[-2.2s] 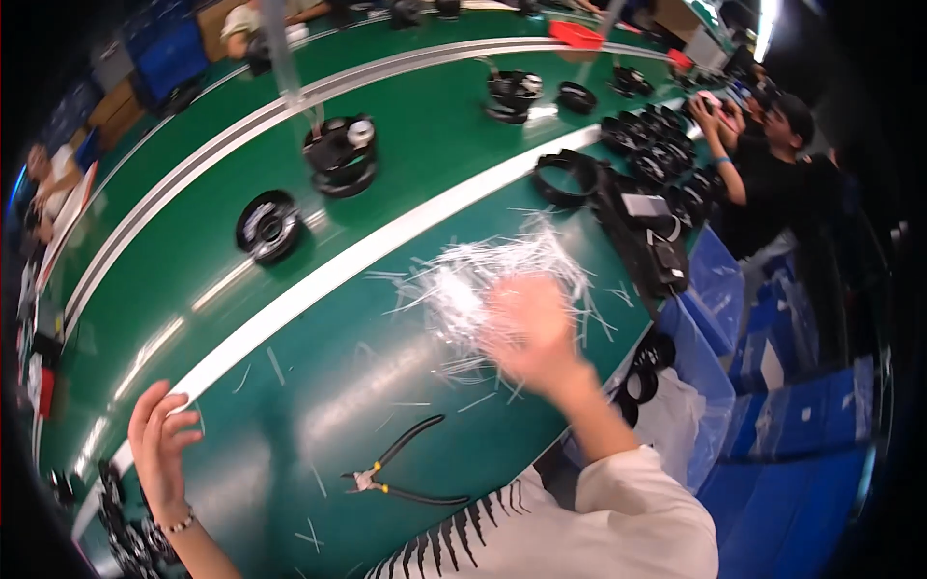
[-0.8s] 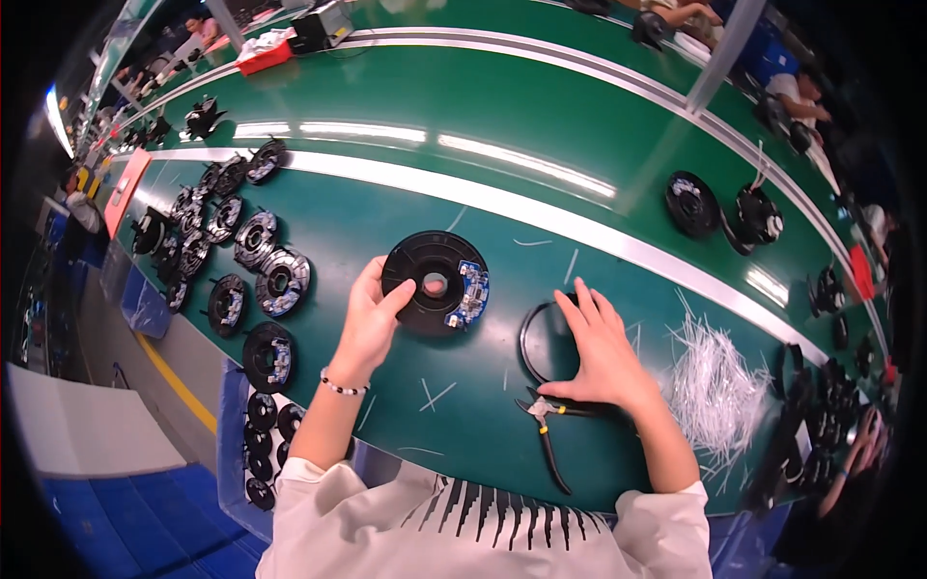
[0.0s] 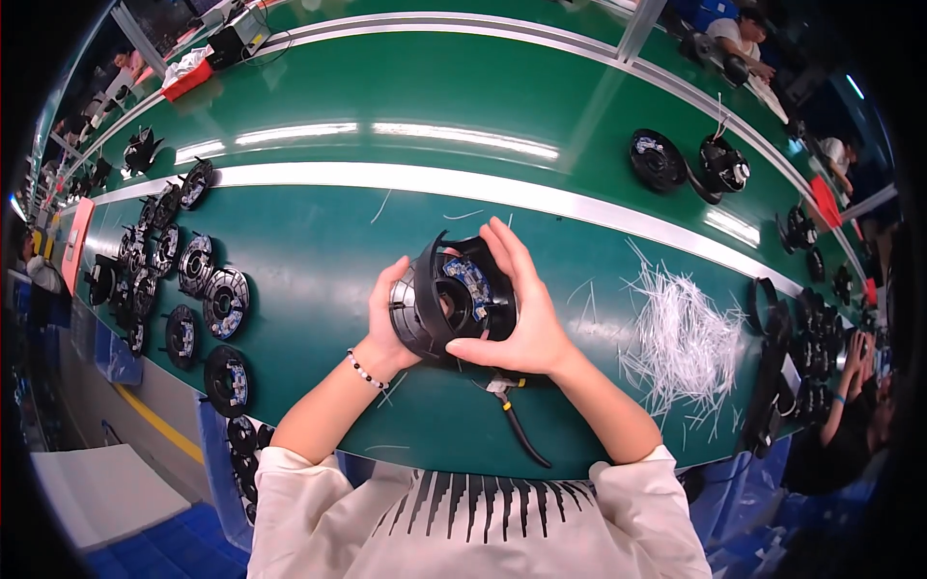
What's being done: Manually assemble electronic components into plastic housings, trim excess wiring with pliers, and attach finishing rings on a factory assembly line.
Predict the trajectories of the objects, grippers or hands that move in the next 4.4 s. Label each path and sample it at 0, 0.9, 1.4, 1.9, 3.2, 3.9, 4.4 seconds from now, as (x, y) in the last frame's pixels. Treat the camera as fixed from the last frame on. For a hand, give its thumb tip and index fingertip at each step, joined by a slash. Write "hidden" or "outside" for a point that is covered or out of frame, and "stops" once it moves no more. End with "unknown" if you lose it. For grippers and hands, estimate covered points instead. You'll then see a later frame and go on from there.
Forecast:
black disc with circuit board: (452, 301) (469, 307) (503, 118) (716, 192) stops
black plastic ring: (463, 294) (478, 303) (509, 110) (717, 189) stops
black and yellow cutting pliers: (510, 398) (510, 398) (510, 398) (510, 398) (510, 398) (510, 398) (547, 406)
left hand: (403, 253)/(463, 253) (435, 268)/(488, 261) (467, 100)/(481, 102) (460, 214)/(450, 186) (446, 146)/(443, 142) (625, 303)/(628, 257) (348, 436)/(291, 379)
right hand: (452, 353)/(494, 225) (458, 369)/(494, 252) (509, 449)/(527, 368) (544, 431)/(549, 379) (521, 472)/(552, 401) (524, 469)/(554, 403) (564, 448)/(568, 402)

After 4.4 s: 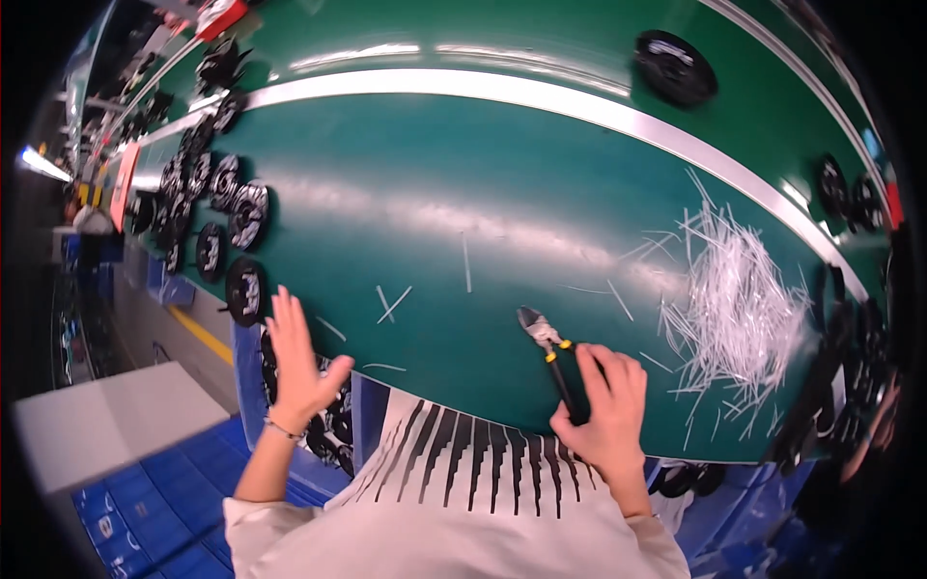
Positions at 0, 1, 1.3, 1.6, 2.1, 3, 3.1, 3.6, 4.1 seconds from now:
black disc with circuit board: (246, 291) (246, 291) (262, 292) (266, 266) (445, 166) (474, 179) (470, 174) (483, 190) (453, 209)
black plastic ring: (827, 297) (827, 297) (827, 297) (827, 297) (819, 292) (559, 238) (558, 234) (482, 181) (451, 198)
black and yellow cutting pliers: (556, 350) (548, 359) (497, 348) (476, 333) (501, 339) stops
left hand: (350, 354)/(297, 293) (229, 230)/(218, 213) (243, 289)/(232, 282) (249, 247)/(244, 230) (416, 171)/(425, 154) (445, 180)/(443, 146) (449, 180)/(445, 147) (446, 182)/(468, 158) (422, 166)/(475, 170)
right hand: (574, 404)/(585, 350) (563, 413)/(567, 367) (521, 401)/(512, 348) (494, 395)/(501, 340) (801, 294)/(813, 295) (531, 291)/(550, 216) (537, 287)/(567, 187) (463, 233)/(536, 122) (436, 261)/(494, 136)

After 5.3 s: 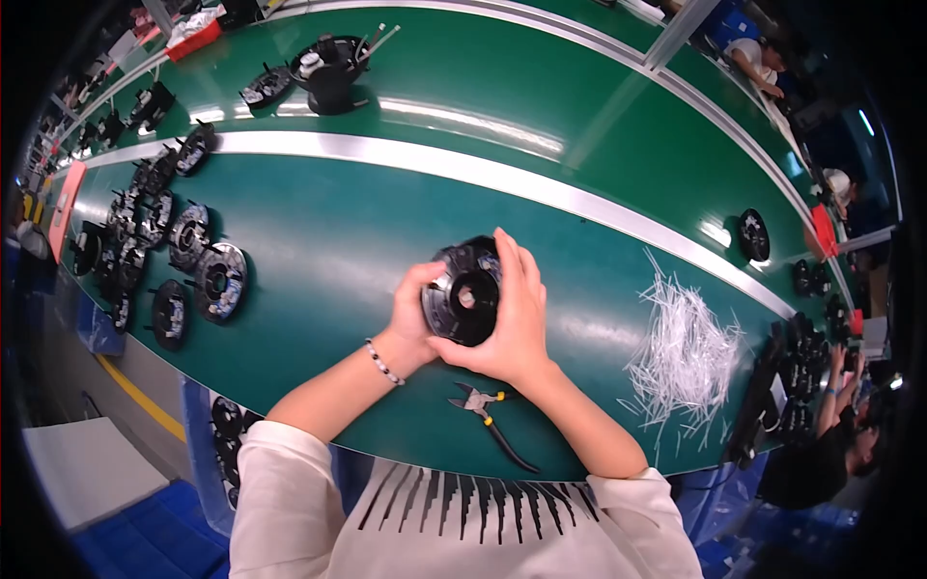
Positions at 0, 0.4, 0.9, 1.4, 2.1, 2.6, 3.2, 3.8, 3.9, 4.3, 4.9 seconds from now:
black disc with circuit board: (465, 294) (489, 277) (579, 257) (600, 238) (695, 196) stops
black plastic ring: (472, 291) (496, 276) (587, 258) (604, 237) (696, 197) stops
black and yellow cutting pliers: (494, 408) (494, 408) (494, 408) (494, 408) (508, 411) (553, 319) (624, 287) (705, 301) (722, 257) (633, 141) (639, 129)
left hand: (438, 259)/(481, 256) (472, 254)/(508, 248) (563, 211)/(591, 244) (584, 199)/(596, 213) (566, 135)/(534, 100) (472, 56)/(472, 48) (492, 39)/(491, 30) (664, 344)/(683, 293) (666, 245)/(670, 228) (562, 87)/(567, 82) (585, 98)/(589, 94)
right hand: (442, 336)/(503, 233) (469, 326)/(540, 234) (612, 304)/(604, 266) (626, 289)/(628, 253) (559, 445)/(563, 393) (574, 386)/(549, 363) (558, 368)/(618, 293) (614, 354)/(652, 289) (642, 300)/(667, 257) (646, 194)/(661, 149) (651, 165)/(664, 136)

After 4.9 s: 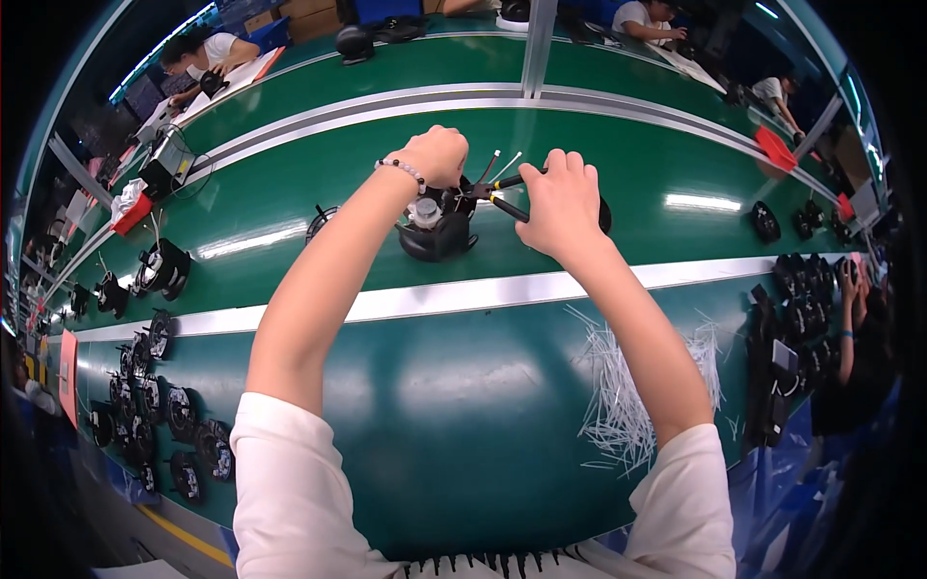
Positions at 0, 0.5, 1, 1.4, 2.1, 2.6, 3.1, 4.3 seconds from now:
black and yellow cutting pliers: (498, 193) (577, 182) (596, 453) (476, 497) (469, 502) stops
black disc with posts and circuit board: (322, 224) (322, 224) (373, 231) (253, 331) hidden hidden hidden hidden
stack of black rings: (679, 532) (679, 532) (679, 532) (679, 532) (679, 532) (637, 512) (637, 514) (742, 277)
left hand: (449, 177)/(452, 170) (518, 157)/(519, 156) (403, 246)/(389, 223) (280, 343)/(266, 333) (531, 544)/(565, 509) (566, 510)/(599, 484) (576, 515)/(606, 494) (581, 528)/(604, 508)
right hand: (532, 218)/(532, 181) (613, 222)/(623, 185) (589, 464)/(599, 434) (501, 506)/(498, 473) (651, 529)/(676, 523) (624, 512)/(625, 518) (620, 508)/(624, 506) (748, 296)/(742, 291)

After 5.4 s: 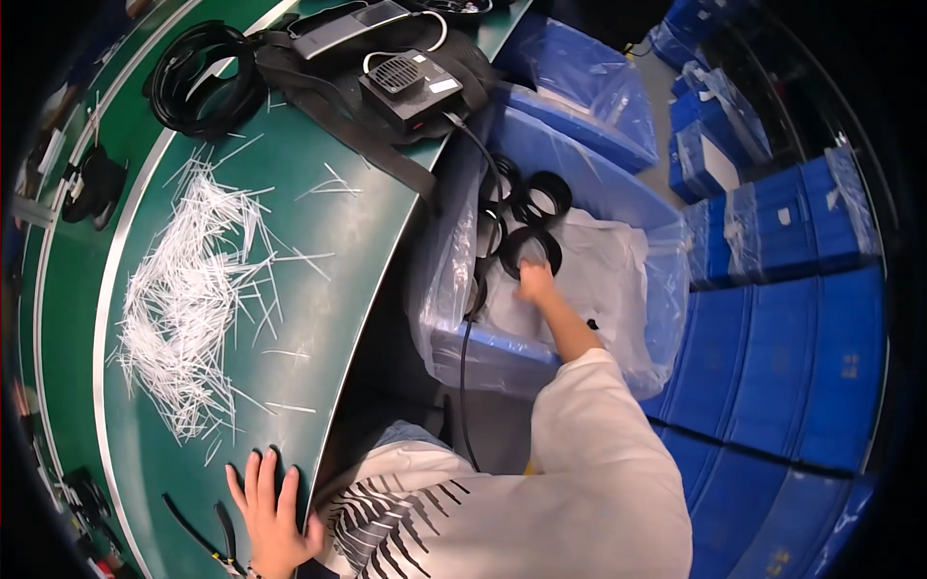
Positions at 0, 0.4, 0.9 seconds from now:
stack of black rings: (530, 253) (542, 262) (388, 123)
left hand: (305, 516)/(290, 468) (312, 513)/(297, 468) (325, 502)/(309, 458)
right hand: (517, 291)/(524, 271) (523, 286)/(541, 269) (446, 154)/(434, 128)

